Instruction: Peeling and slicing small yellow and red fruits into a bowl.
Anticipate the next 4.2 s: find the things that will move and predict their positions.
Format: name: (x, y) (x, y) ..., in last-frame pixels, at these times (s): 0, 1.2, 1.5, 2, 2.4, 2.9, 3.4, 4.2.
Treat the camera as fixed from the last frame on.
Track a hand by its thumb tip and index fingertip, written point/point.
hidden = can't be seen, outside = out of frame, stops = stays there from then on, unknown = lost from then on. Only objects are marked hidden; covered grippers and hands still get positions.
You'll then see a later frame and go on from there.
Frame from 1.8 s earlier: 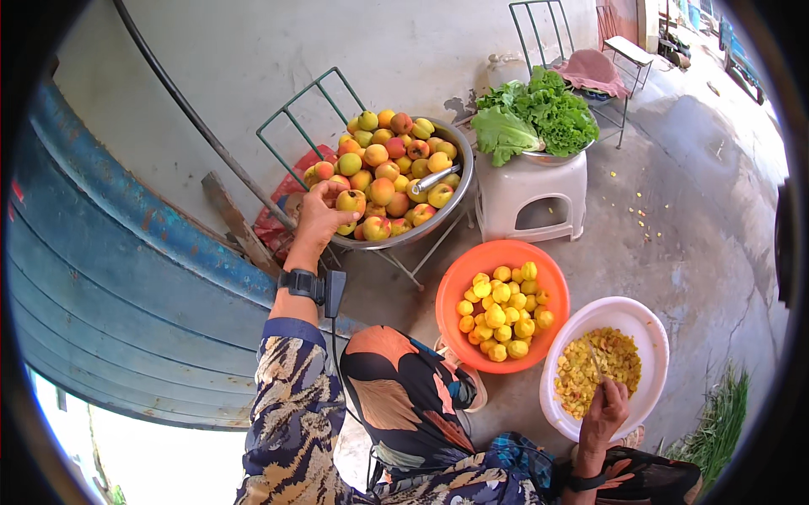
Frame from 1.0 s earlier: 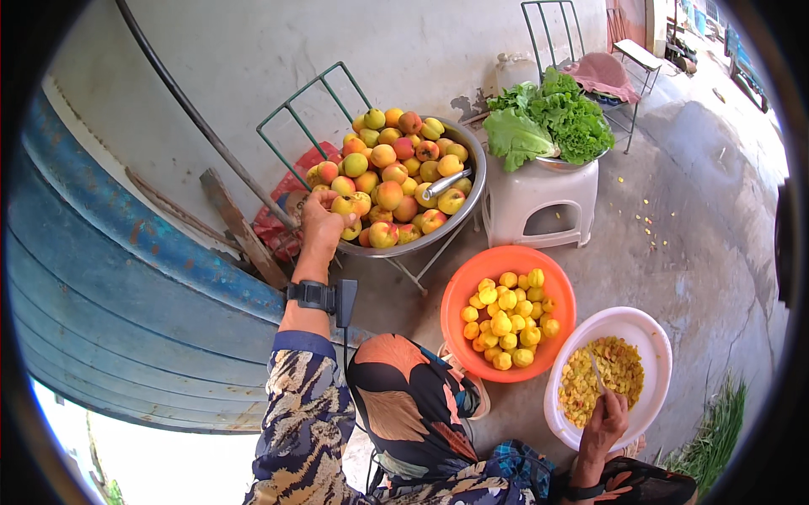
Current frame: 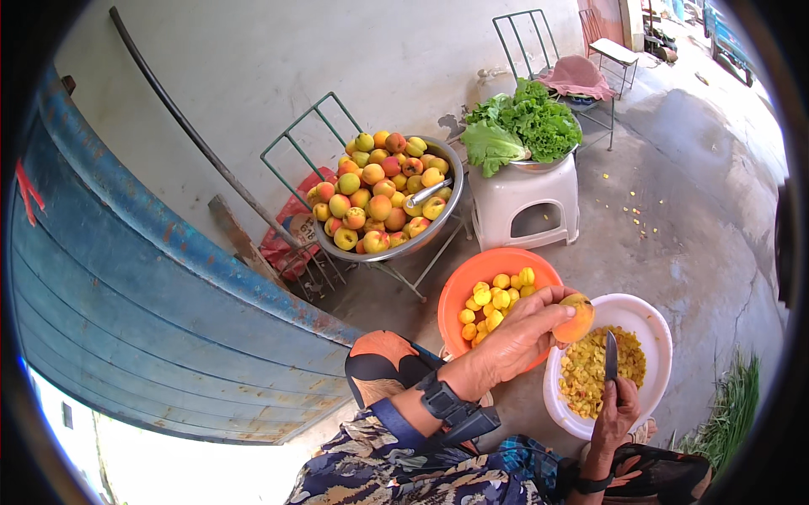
yellow-red peach: (573, 318) (558, 354) (560, 355) (559, 359) (566, 356) (570, 354) (571, 352) (584, 358)
small paring knife: (611, 362) (585, 380) (584, 381) (579, 384) (578, 387) (579, 386) (575, 387) (594, 392)
left hand: (567, 300)/(578, 289) (565, 327)/(574, 345) (566, 327)/(575, 343) (570, 336)/(573, 350) (572, 330)/(578, 344) (574, 325)/(581, 337) (574, 331)/(579, 335) (579, 376)/(594, 336)
right hand: (610, 381)/(611, 377) (598, 406)/(599, 375) (595, 409)/(597, 377) (592, 412)/(592, 379) (582, 408)/(590, 379) (581, 402)/(588, 376) (576, 402)/(580, 379) (599, 408)/(605, 383)

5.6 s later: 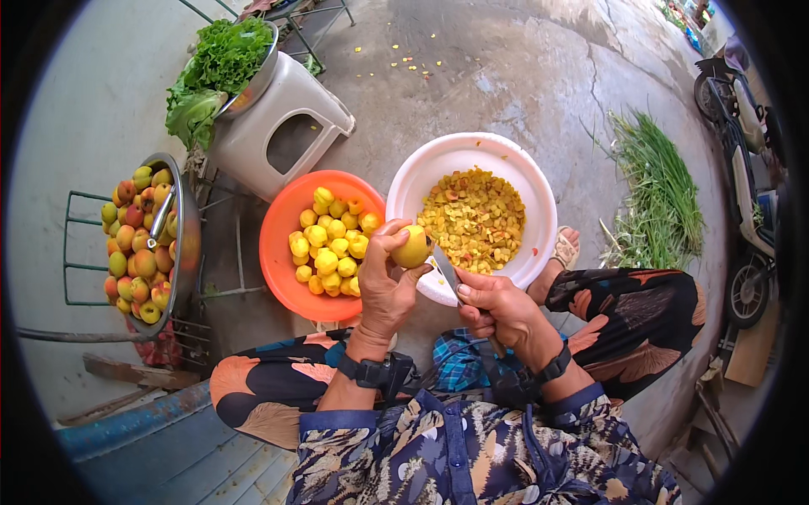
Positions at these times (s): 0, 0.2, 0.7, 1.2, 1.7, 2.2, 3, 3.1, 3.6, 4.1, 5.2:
yellow-red peach: (410, 246) (404, 245) (395, 262) (395, 272) (401, 276) (408, 261) (406, 257) (414, 258) (414, 258) (420, 259) (452, 261)
small paring knife: (449, 271) (471, 252) (448, 263) (443, 277) (444, 296) (449, 284) (457, 271) (457, 268) (455, 260) (453, 262) (482, 242)
left hand: (432, 261)/(407, 233) (413, 252)/(399, 219) (375, 233)/(402, 233) (389, 242)/(410, 258) (403, 253)/(411, 270) (391, 229)/(416, 245) (386, 222)/(419, 242) (391, 222)/(421, 242) (393, 226)/(420, 243) (398, 228)/(428, 241) (425, 239)/(455, 245)
right hand: (459, 286)/(442, 270) (479, 268)/(469, 244) (491, 275)/(460, 248) (491, 286)/(456, 260) (474, 306)/(449, 281) (465, 297)/(449, 275) (470, 290)/(458, 266) (475, 285)/(462, 259) (490, 284)/(467, 249) (484, 284)/(465, 252) (510, 261)/(502, 240)

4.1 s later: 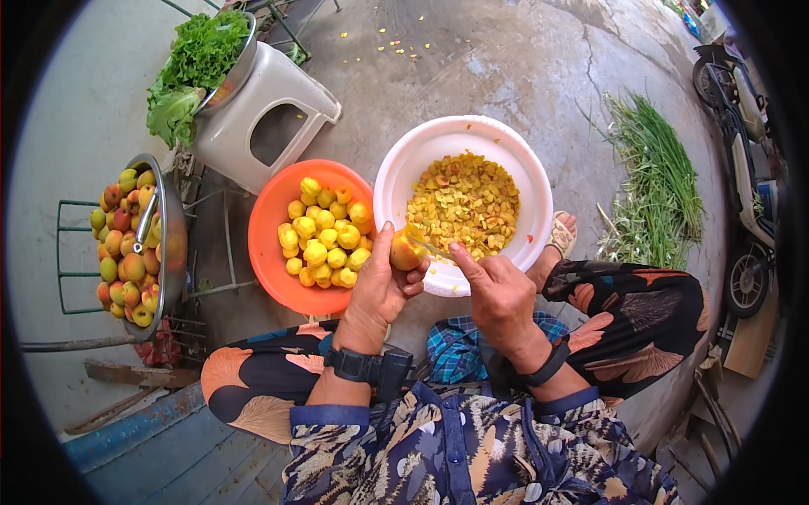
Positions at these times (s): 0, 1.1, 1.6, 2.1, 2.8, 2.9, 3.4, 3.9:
yellow-red peach: (407, 250) (440, 252) (440, 244) (437, 247) (426, 244) (430, 246) (440, 251) (449, 267)
small paring knife: (441, 254) (471, 231) (440, 261) (494, 219) (438, 259) (427, 272) (427, 271) (468, 232)
left hand: (383, 218)/(415, 231) (411, 230)/(443, 235) (426, 250)/(437, 221) (414, 247)/(431, 216) (412, 250)/(416, 220) (409, 245)/(421, 223) (411, 240)/(440, 229) (420, 248)/(452, 239)
right hand: (475, 276)/(453, 243) (502, 251)/(492, 229) (478, 268)/(465, 244) (514, 241)/(509, 220) (478, 262)/(465, 240) (471, 271)/(454, 248) (470, 276)/(452, 247) (499, 252)/(489, 224)

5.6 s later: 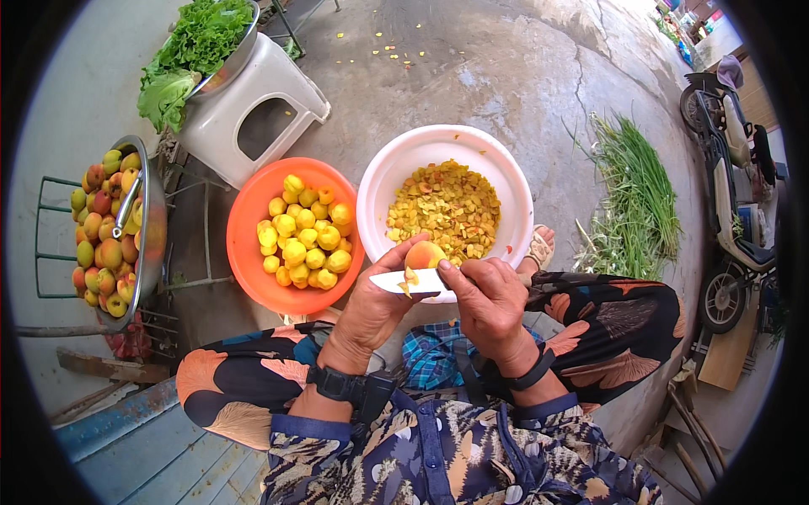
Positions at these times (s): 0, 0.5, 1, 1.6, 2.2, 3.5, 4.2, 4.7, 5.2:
yellow-red peach: (425, 260) (431, 272) (427, 269) (427, 265) (428, 274) (426, 282) (428, 285) (420, 275) (425, 270)
small paring knife: (413, 282) (448, 249) (412, 289) (420, 284) (448, 256) (448, 247) (439, 254) (409, 297) (421, 283)
left hand: (416, 265)/(424, 232) (424, 280)/(431, 241) (428, 281)/(426, 242) (433, 285)/(426, 239) (434, 294)/(430, 241) (434, 309)/(424, 250) (439, 312)/(423, 252) (437, 299)/(417, 248) (438, 302)/(420, 253)
right hand: (460, 287)/(444, 258) (481, 265)/(470, 243) (456, 293)/(440, 263) (466, 282)/(452, 257) (484, 266)/(473, 244) (484, 262)/(473, 237) (477, 268)/(465, 245) (453, 295)/(436, 270) (466, 280)/(453, 257)

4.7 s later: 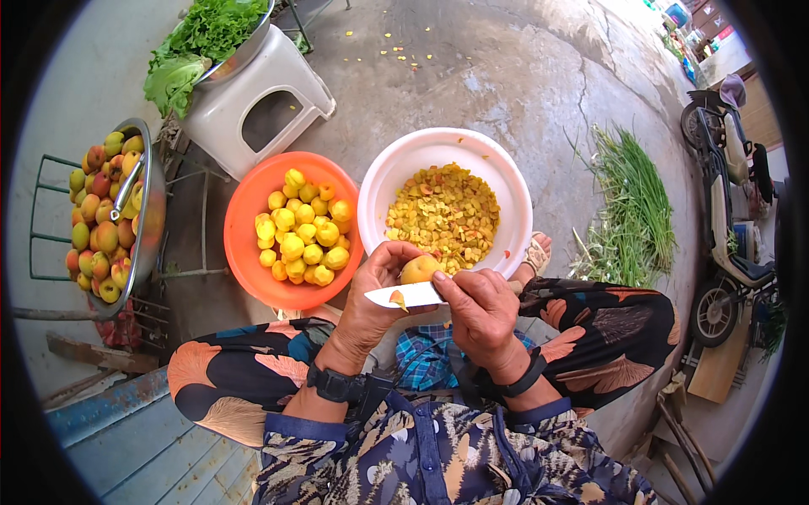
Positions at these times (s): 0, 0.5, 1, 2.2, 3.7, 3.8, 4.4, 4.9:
yellow-red peach: (421, 274) (426, 270) (419, 271) (424, 271) (420, 252) stops
small paring knife: (410, 295) (421, 282) (410, 292) (458, 251) (440, 253) (442, 251) (439, 250) (408, 281)
left hand: (437, 299)/(418, 248) (437, 302)/(421, 252) (436, 300)/(419, 249) (437, 300)/(422, 242) (417, 276)/(413, 224) (413, 272)/(414, 224) (407, 262)/(416, 230) (402, 269)/(409, 243)
right hand: (452, 296)/(438, 270) (465, 281)/(454, 257) (457, 289)/(443, 266) (487, 265)/(480, 247) (469, 268)/(461, 248) (469, 267)/(462, 248) (464, 266)/(461, 242) (452, 287)/(439, 260)

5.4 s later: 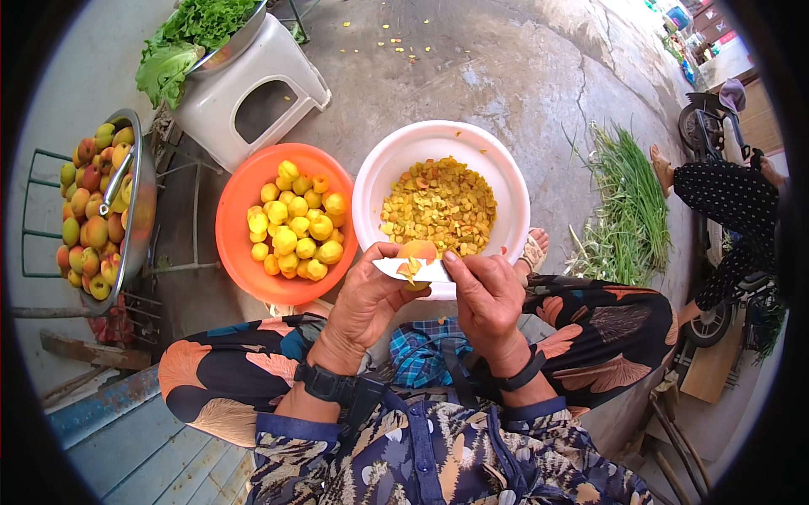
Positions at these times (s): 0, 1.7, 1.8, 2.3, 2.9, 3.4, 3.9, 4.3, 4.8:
small paring knife: (416, 269) (405, 283) (415, 270) (407, 283) (445, 251) (437, 249) (422, 277) (425, 273) (416, 283)
left hand: (400, 268)/(399, 243) (408, 269)/(413, 237) (406, 278)/(414, 242) (415, 276)/(415, 236) (423, 290)/(414, 230) (421, 296)/(408, 239) (423, 300)/(410, 240) (416, 290)/(405, 232) (417, 295)/(405, 241)
right hand: (459, 277)/(450, 249) (453, 286)/(440, 258) (461, 276)/(450, 249) (454, 287)/(442, 257) (481, 266)/(474, 242) (478, 266)/(470, 240) (467, 282)/(456, 255) (468, 279)/(461, 253) (462, 287)/(449, 255)

